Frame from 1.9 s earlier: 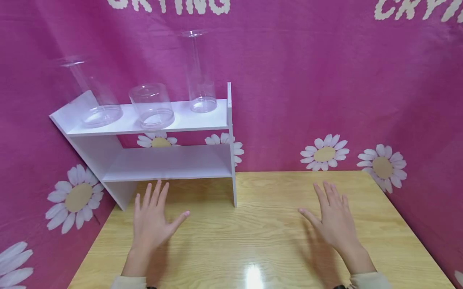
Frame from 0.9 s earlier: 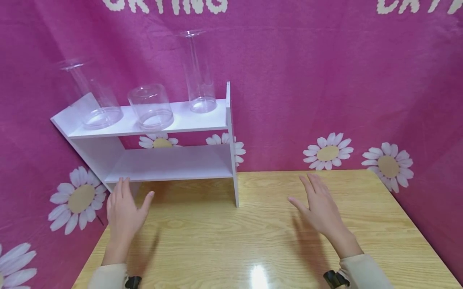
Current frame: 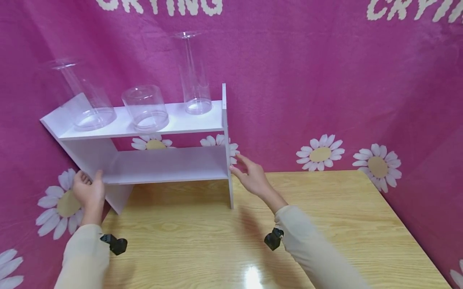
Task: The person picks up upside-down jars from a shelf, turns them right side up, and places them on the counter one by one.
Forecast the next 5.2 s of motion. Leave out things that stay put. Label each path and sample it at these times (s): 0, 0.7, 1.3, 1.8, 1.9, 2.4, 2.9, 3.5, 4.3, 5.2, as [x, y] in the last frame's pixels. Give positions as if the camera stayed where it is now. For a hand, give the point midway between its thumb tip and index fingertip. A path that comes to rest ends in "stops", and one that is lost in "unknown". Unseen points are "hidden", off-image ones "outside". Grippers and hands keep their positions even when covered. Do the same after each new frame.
white two-tier shelf: [154, 149] [186, 149] [222, 149] [238, 149] [240, 149] [247, 148] stops
tall narrow clear jar: [192, 74] [228, 73] [270, 72] [289, 71] [290, 71] [299, 70] stops
short clear jar: [145, 109] [182, 108] [224, 106] [242, 105] [244, 106] [253, 105] stops
large wide clear jar: [80, 94] [115, 93] [156, 90] [172, 89] [174, 89] [181, 87] stops
left hand: [99, 169] [124, 171] [154, 169] [168, 169] [170, 169] [176, 168] [176, 167] [175, 168] [175, 163] [174, 163]
right hand: [237, 160] [261, 158] [298, 160] [313, 160] [316, 160] [322, 160] [321, 160] [337, 142] [333, 80] [310, 35]

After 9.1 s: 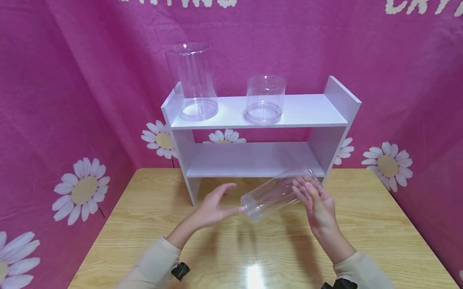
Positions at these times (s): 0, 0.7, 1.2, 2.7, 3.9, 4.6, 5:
tall narrow clear jar: [279, 194] [266, 202] [264, 205] [252, 224] [298, 209] [313, 209] [314, 207]
left hand: [242, 194] [255, 210] [254, 213] [247, 220] [186, 167] [183, 154] [182, 153]
right hand: [305, 178] [286, 188] [284, 193] [261, 219] [304, 213] [311, 211] [312, 210]

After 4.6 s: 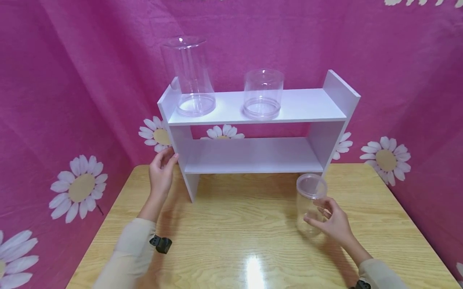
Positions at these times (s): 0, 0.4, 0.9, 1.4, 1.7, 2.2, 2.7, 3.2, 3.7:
right hand: [310, 207] [310, 205] [314, 202] [330, 185] [331, 170] [319, 146] [304, 116] [284, 97] [268, 85]

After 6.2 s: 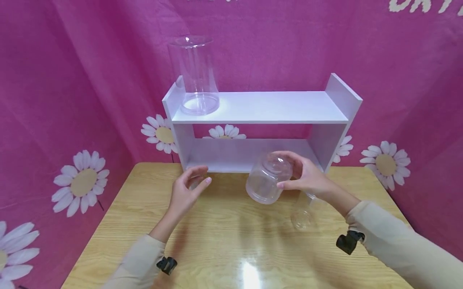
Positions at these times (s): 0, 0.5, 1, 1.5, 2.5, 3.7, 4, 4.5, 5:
short clear jar: [268, 178] [259, 186] [255, 191] [253, 192] [246, 210] [261, 215] [262, 214] [263, 213] [269, 214]
left hand: [213, 173] [241, 186] [248, 193] [246, 195] [244, 206] [189, 157] [185, 148] stops
right hand: [275, 168] [267, 177] [264, 182] [266, 184] [252, 206] [268, 212] [269, 213] [270, 214] [273, 215]

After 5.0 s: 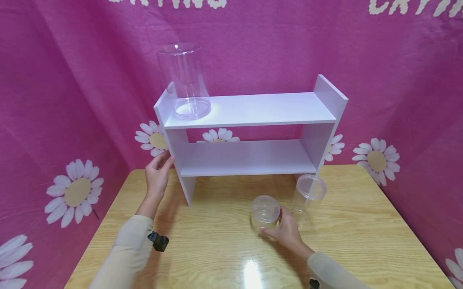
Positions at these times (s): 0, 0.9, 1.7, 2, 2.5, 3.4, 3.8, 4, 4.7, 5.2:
large wide clear jar: [186, 81] [186, 81] [186, 81] [186, 81] [185, 82] [192, 80] [203, 80] [212, 80] [247, 113] [263, 142]
left hand: [178, 153] [178, 152] [177, 153] [177, 152] [177, 153] [177, 153] [177, 153] [177, 152] [176, 153] [182, 163]
right hand: [269, 216] [260, 177] [222, 101] [210, 77] [196, 50] [197, 59] [208, 62] [217, 65] [262, 94] [279, 128]

